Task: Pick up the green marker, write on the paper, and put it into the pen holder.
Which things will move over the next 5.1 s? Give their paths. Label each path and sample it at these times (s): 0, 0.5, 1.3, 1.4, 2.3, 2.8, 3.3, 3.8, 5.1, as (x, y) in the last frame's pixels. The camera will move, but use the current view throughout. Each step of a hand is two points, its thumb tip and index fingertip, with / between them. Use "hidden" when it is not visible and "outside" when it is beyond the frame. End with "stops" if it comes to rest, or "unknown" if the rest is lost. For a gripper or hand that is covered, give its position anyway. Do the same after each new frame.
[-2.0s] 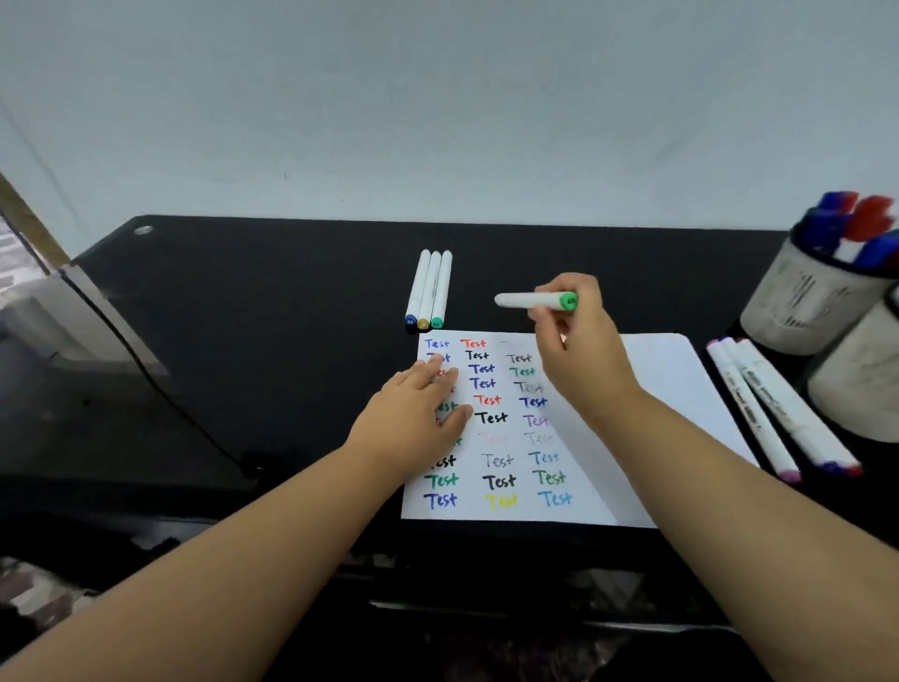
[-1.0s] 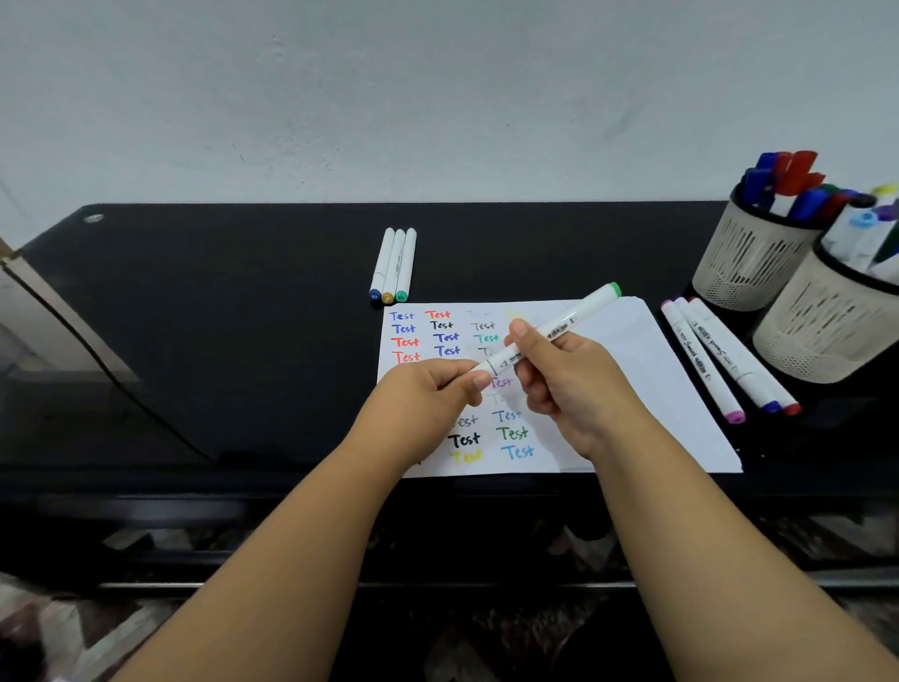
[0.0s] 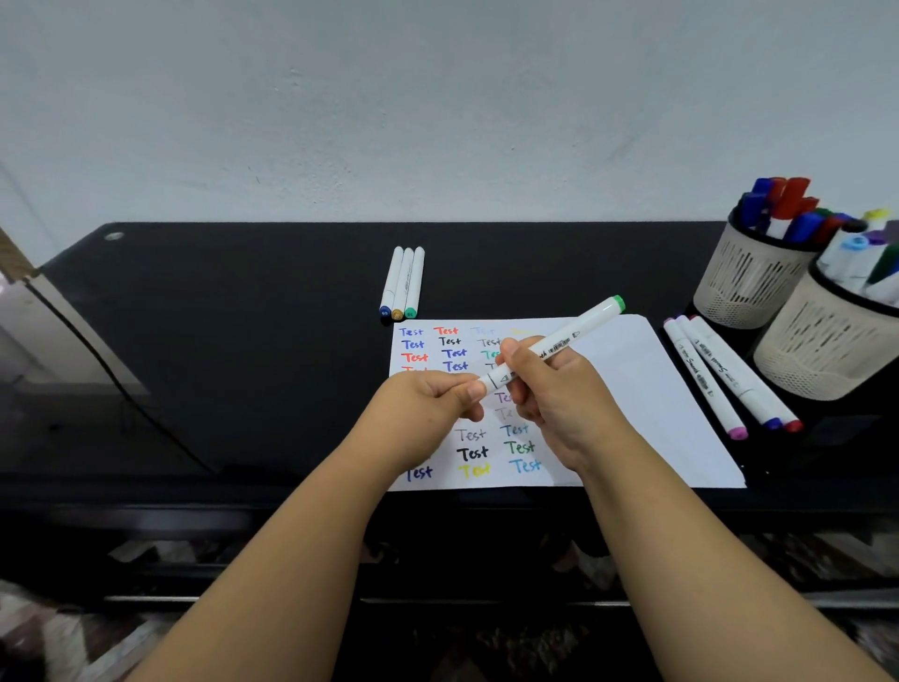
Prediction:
white marker with green ends: (545, 346) (543, 343) (623, 327) (636, 313) (588, 302) (591, 301) (593, 300) (601, 299) (596, 325)
left hand: (484, 374)/(494, 402) (480, 371)/(488, 402) (471, 348)/(469, 340) (476, 338)/(474, 327) (477, 340)/(474, 323) (480, 338)/(475, 321) (480, 340)/(480, 325) (481, 340)/(476, 323) (510, 370)/(511, 342)
right hand: (503, 340)/(500, 364) (503, 333)/(497, 359) (574, 301)/(568, 325) (572, 294)/(581, 312) (544, 306)/(561, 319) (552, 310)/(568, 320) (557, 310)/(572, 318) (563, 310)/(577, 317) (531, 317)/(558, 341)

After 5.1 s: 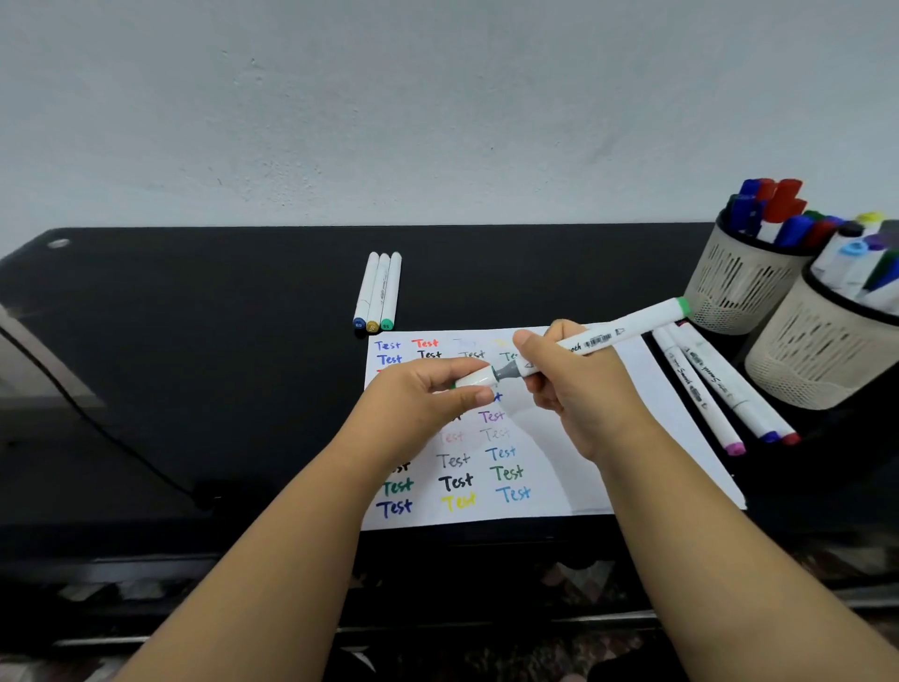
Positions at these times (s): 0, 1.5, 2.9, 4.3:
white marker with green ends: (587, 340) (515, 349) outside (884, 264)
left hand: (495, 391)/(496, 359) (462, 364)/(456, 337) (619, 407)/(599, 364) (616, 409)/(597, 365)
right hand: (517, 331)/(547, 358) (538, 315)/(549, 334) outside (889, 257)/(878, 246)

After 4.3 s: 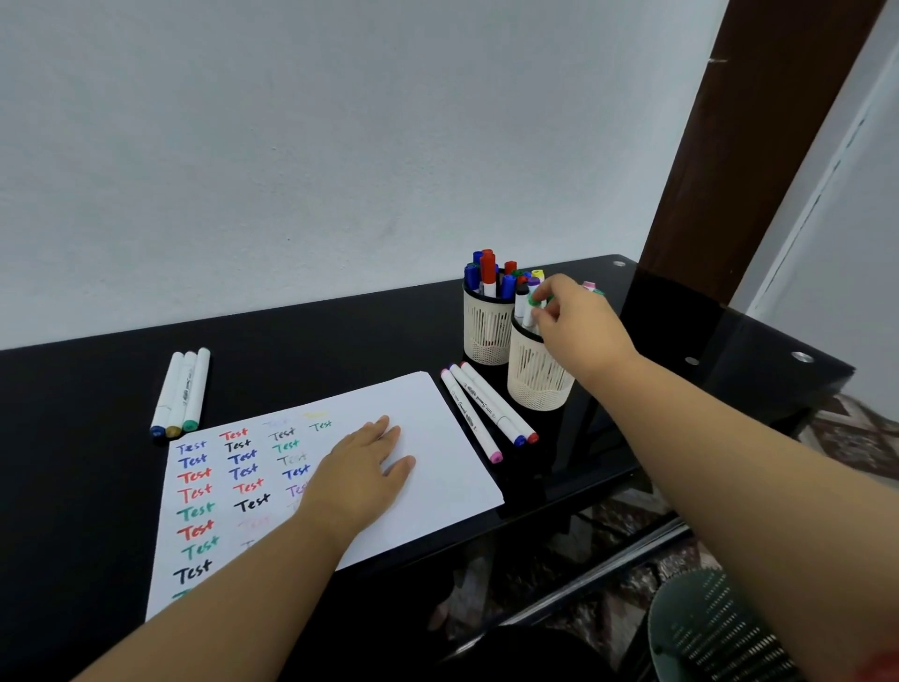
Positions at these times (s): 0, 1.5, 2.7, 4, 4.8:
white marker with green ends: (532, 309) hidden (523, 331) stops
white marker with teal-green ends: (197, 388) (197, 388) (327, 438) (317, 432) (390, 388)
left hand: (407, 450)/(394, 415) (227, 490)/(222, 446) (253, 491)/(245, 456) (259, 479)/(259, 506) (205, 478)/(211, 507)
right hand: (538, 303)/(534, 296) (236, 401)/(180, 399) (339, 404)/(339, 418) (262, 435)/(276, 461) (334, 384)/(334, 400)

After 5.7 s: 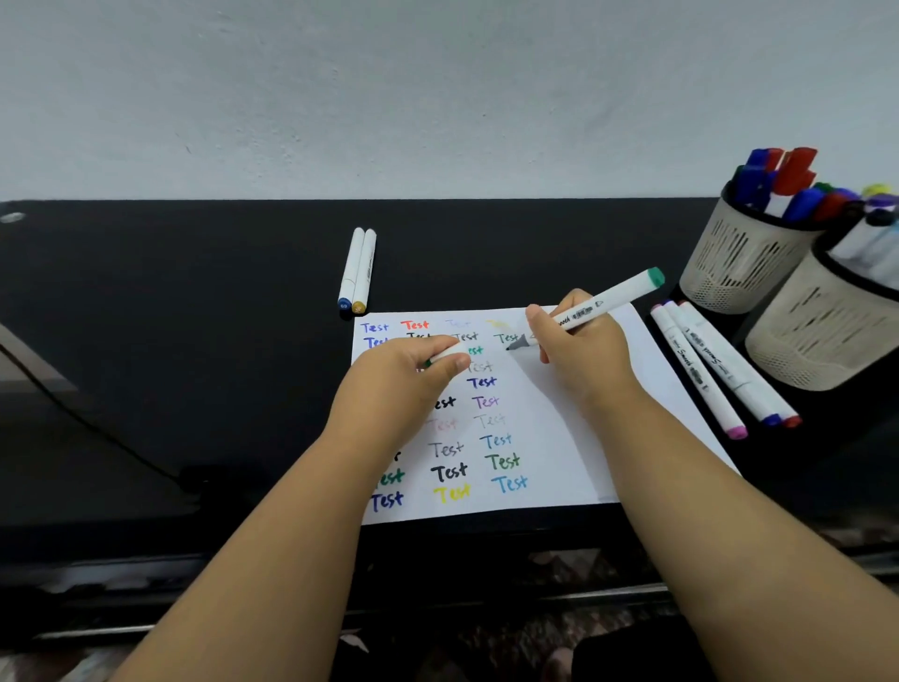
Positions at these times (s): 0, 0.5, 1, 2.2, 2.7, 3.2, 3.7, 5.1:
white marker with teal-green ends: (589, 309) (592, 310) (598, 310) (634, 299) (583, 318) (556, 335) (536, 335) outside
left hand: (464, 348)/(459, 329) (466, 348)/(459, 330) (462, 347)/(454, 330) (478, 364)/(477, 342) (497, 375)/(502, 349) (484, 378)/(488, 380) (467, 368)/(474, 351) (635, 377)/(608, 335)
right hand: (533, 304)/(555, 329) (539, 313)/(567, 330) (548, 313)/(575, 330) (563, 290)/(597, 318) (498, 314)/(536, 334) (525, 314)/(513, 334) (498, 325)/(497, 338) outside

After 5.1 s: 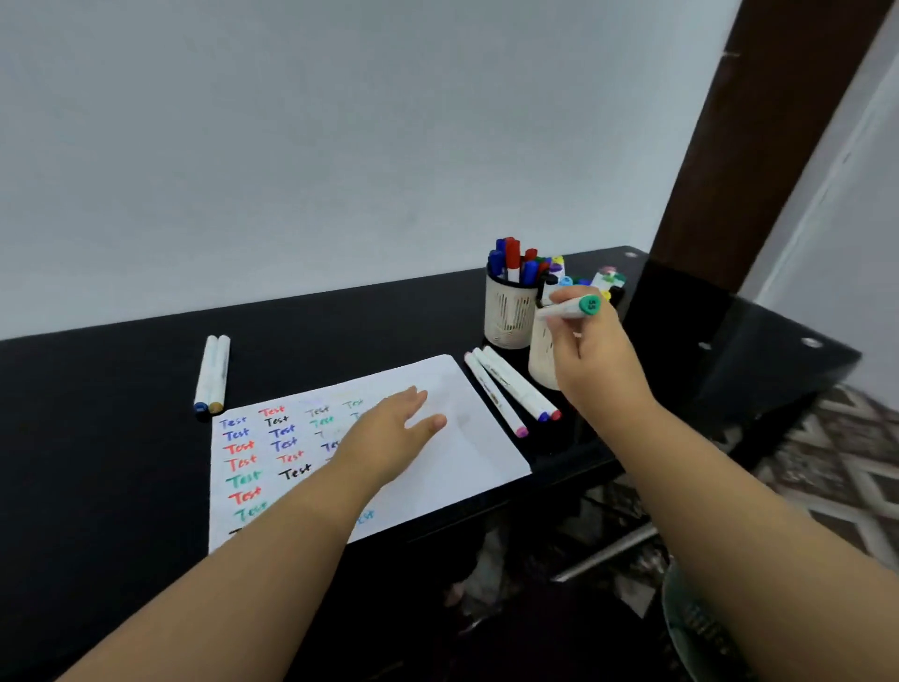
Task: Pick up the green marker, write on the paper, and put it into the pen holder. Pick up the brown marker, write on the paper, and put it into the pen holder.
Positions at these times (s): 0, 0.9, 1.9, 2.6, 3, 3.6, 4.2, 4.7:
white marker with teal-green ends: (569, 308) (584, 273) (569, 296) (563, 301) hidden hidden hidden hidden
white marker with brown ends: (221, 374) (221, 374) (221, 374) (221, 374) (221, 374) (235, 369) (295, 364) (359, 409)
left hand: (442, 410)/(426, 383) (452, 424)/(430, 390) (451, 423)/(430, 391) (345, 455)/(329, 423) (276, 462)/(267, 426) (278, 462)/(267, 424) (274, 463)/(263, 425) (297, 448)/(282, 416)
right hand: (551, 311)/(547, 296) (564, 277)/(569, 295) (562, 286)/(568, 274) (424, 352)/(437, 356) (303, 371)/(292, 358) (256, 392)/(220, 385) (293, 366)/(295, 354) (386, 385)/(385, 388)

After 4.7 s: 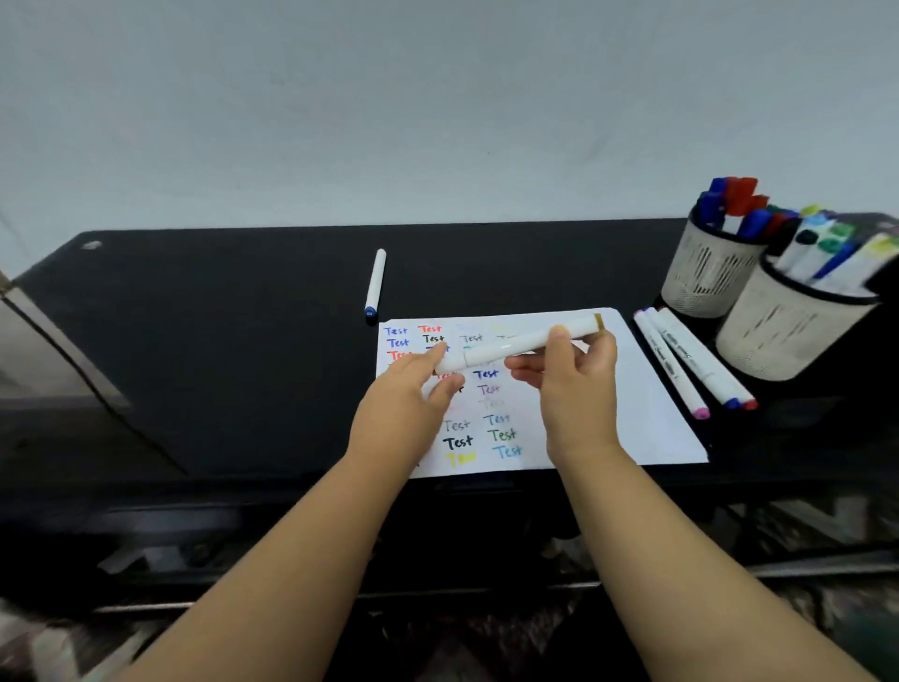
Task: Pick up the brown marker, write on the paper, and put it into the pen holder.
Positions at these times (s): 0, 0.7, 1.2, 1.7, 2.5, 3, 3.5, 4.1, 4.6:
white marker with brown ends: (520, 345) (531, 344) (535, 336) (545, 338) (600, 316) (579, 318) (583, 318) (589, 316) (597, 315)
left hand: (457, 368)/(444, 335) (482, 378)/(487, 392) (477, 370)/(478, 393) (489, 365)/(495, 384) (473, 355)/(473, 347) (473, 345)/(465, 332) (479, 348)/(471, 334) stops
right hand: (560, 324)/(556, 328) (509, 326)/(498, 346) (507, 318)/(497, 340) (526, 313)/(515, 338) (549, 306)/(554, 318) (537, 315)/(546, 339) (542, 319)/(558, 340) (551, 317)/(564, 336) (560, 318)/(572, 335)

